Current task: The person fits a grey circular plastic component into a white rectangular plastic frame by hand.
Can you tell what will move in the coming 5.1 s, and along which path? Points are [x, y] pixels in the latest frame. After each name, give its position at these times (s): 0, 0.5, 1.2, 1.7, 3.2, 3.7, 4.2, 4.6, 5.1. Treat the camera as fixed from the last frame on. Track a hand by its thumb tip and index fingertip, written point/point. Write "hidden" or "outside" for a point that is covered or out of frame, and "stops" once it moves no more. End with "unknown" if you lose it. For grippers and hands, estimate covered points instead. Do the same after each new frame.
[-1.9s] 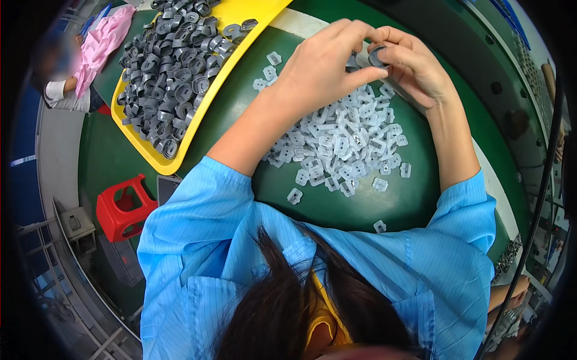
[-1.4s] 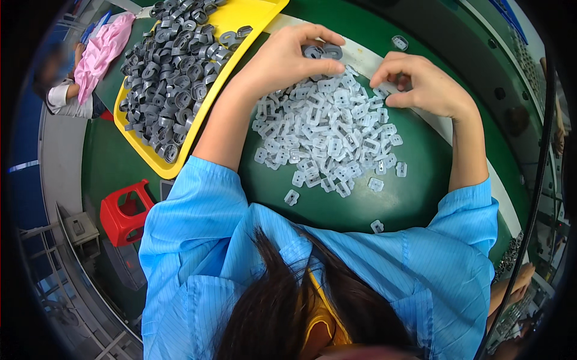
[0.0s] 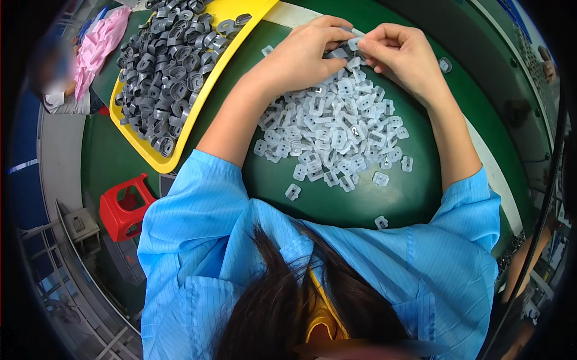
grey circular component: [341, 51] [363, 49] [367, 51] [357, 11] [373, 26] [365, 24] [375, 21] [480, 85] [480, 85]
grey circular component: hidden hidden hidden [336, 25] [353, 22] [346, 20] [346, 19] [327, 11] [349, 22]
grey circular component: hidden hidden hidden hidden [344, 49] [340, 45] [333, 34] [328, 34] [340, 43]
grey circular component: hidden hidden hidden hidden hidden hidden hidden [309, 38] [324, 42]
white rectangular plastic frame: hidden hidden [375, 68] [371, 22] hidden hidden hidden hidden hidden
left hand: [334, 60]/[349, 41] [336, 61]/[350, 41] [358, 59]/[363, 47] [345, 32]/[345, 18] [352, 23]/[347, 24] [352, 15]/[345, 17] [334, 13]/[336, 13] [313, 6]/[332, 7] [336, 17]/[350, 17]
right hand: [361, 45]/[363, 49] [365, 49]/[370, 49] [381, 70]/[385, 74] [377, 28]/[376, 29] [379, 28]/[381, 22] [370, 31]/[372, 21] [380, 28]/[376, 16] [368, 52]/[362, 42] [370, 31]/[362, 21]

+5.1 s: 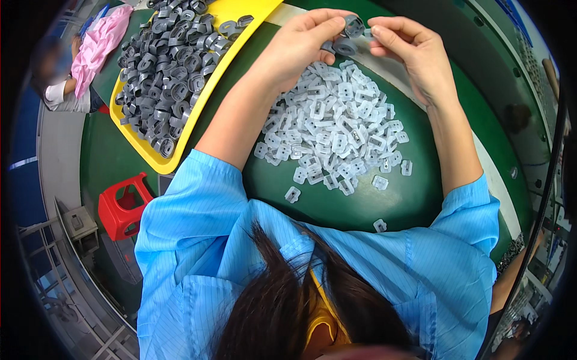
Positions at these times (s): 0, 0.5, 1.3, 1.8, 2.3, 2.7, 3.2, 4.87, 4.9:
grey circular component: [353, 27] [358, 32] [366, 37] [372, 46] [422, 33] [483, 98] stops
grey circular component: [343, 47] [345, 56] [349, 55] [340, 53] [329, 34] [315, 37] [314, 40] [385, 28] [392, 29]
grey circular component: [327, 46] hidden hidden hidden hidden hidden hidden [335, 28] [330, 25]
white rectangular plastic frame: [368, 33] hidden hidden [373, 46] hidden hidden hidden hidden hidden
left hand: [340, 21]/[353, 21] [355, 26]/[364, 28] [356, 31]/[360, 32] [364, 59]/[376, 34] [337, 45]/[341, 23] [321, 40]/[317, 24] [323, 43]/[310, 29] [336, 31]/[336, 17] [332, 28]/[332, 15]
right hand: [373, 35]/[366, 26] [369, 35]/[370, 31] [370, 39]/[372, 31] [377, 51]/[372, 41] [420, 35]/[423, 30] [376, 61]/[368, 52] [358, 76]/[376, 78] [384, 35]/[383, 23] [392, 34]/[391, 23]

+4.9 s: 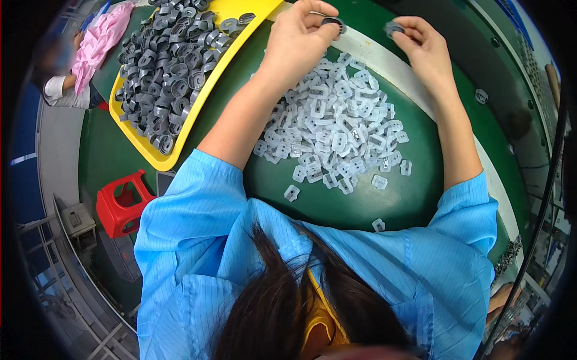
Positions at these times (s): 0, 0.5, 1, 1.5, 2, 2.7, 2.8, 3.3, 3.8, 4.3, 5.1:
grey circular component: [394, 30] [453, 64] stops
grey circular component: [333, 25] [319, 25] [342, 31] [335, 31] [343, 35] [347, 41] [349, 42] [364, 53] [381, 44] [413, 56] [473, 88]
white rectangular plastic frame: hidden hidden hidden hidden hidden hidden hidden [369, 54] [384, 44] hidden hidden
left hand: [334, 28]/[335, 15] [328, 24]/[327, 15] [351, 48]/[346, 12] [334, 45]/[344, 24] [354, 47]/[350, 22] [362, 49]/[351, 31] [364, 51]/[353, 32] [367, 65]/[367, 42] [365, 47]/[363, 24] [251, 13]/[250, 17] [358, 49]/[347, 21]
right hand: [394, 35]/[393, 24] [376, 58]/[378, 54] [373, 44]/[371, 42] [392, 94]/[391, 79] [384, 82]/[386, 76] [359, 43]/[359, 39] [361, 42]/[366, 36] [375, 52]/[370, 48] [390, 42]/[378, 34] [405, 65]/[393, 51] [371, 36]/[370, 36]

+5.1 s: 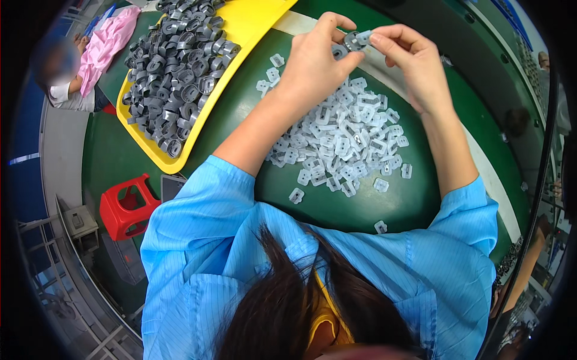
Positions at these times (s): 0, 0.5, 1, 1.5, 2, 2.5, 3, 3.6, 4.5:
grey circular component: [353, 40] [363, 55] [378, 41] [397, 38] [498, 160] stops
grey circular component: [339, 52] [352, 59] [356, 32] [343, 26] [316, 27] [347, 36] [350, 43] [361, 57] [364, 40]
white rectangular plastic frame: hidden hidden hidden [344, 62] [344, 61] [351, 34] [356, 45] [362, 58] [365, 40]
left hand: [359, 56]/[348, 28] [367, 61]/[364, 40] [361, 37]/[353, 30] [336, 25]/[338, 15] [329, 41]/[325, 21] [351, 51]/[346, 23] [360, 53]/[350, 30] [361, 67]/[362, 46] [364, 54]/[363, 32]
right hand: [371, 43]/[370, 43] [371, 47]/[368, 42] [381, 48]/[381, 38] [395, 42]/[398, 31] [354, 67]/[344, 58] [359, 35]/[361, 36] [358, 38]/[354, 37] [367, 59]/[367, 58] [381, 36]/[362, 25]

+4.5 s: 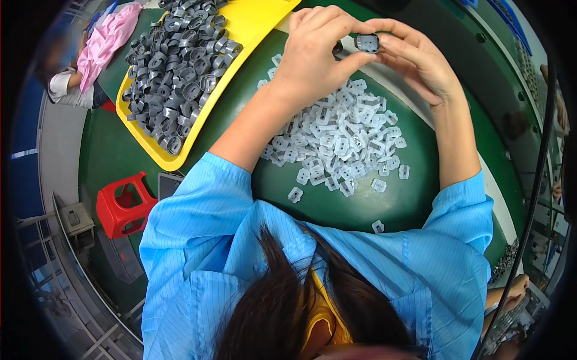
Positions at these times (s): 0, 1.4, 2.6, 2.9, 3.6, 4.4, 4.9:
grey circular component: [366, 42] hidden hidden [489, 127] stops
grey circular component: [337, 48] [348, 43] [361, 62] [367, 52] [480, 130] stops
white rectangular plastic frame: hidden [359, 37] [365, 61] hidden hidden hidden hidden
left hand: [365, 56]/[365, 34] [357, 56]/[352, 35] [363, 72]/[370, 52] [373, 66]/[383, 43] [226, 37]/[245, 18] [353, 52]/[353, 29] [348, 61]/[350, 40]
right hand: [382, 39]/[364, 27] [368, 40]/[362, 36] [369, 60]/[365, 56] [376, 52]/[363, 42] [418, 38]/[416, 27] [389, 108]/[389, 96] [382, 106]/[385, 91]

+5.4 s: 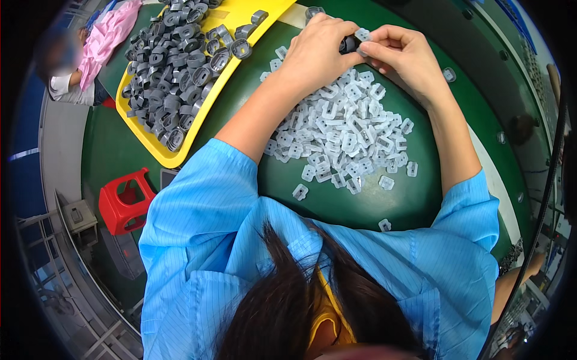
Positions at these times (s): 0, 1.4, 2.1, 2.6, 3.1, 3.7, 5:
grey circular component: [349, 44] [369, 32] [380, 41] [416, 48] [448, 58] stops
grey circular component: hidden [340, 42] [344, 37] [347, 34] [367, 48] [368, 43] [367, 27]
white rectangular plastic frame: hidden hidden hidden hidden hidden [384, 55] [370, 25]
left hand: [359, 57]/[355, 34] [368, 48]/[370, 23] [361, 48]/[372, 27] [348, 44]/[337, 27] [355, 60]/[360, 37] [363, 48]/[368, 34] [355, 13]/[367, 32]
right hand: [365, 47]/[368, 48] [371, 33]/[370, 36] [381, 45]/[379, 36] [412, 43]/[416, 35] [376, 91]/[379, 80] [387, 61]/[381, 59] [376, 29]/[377, 27]

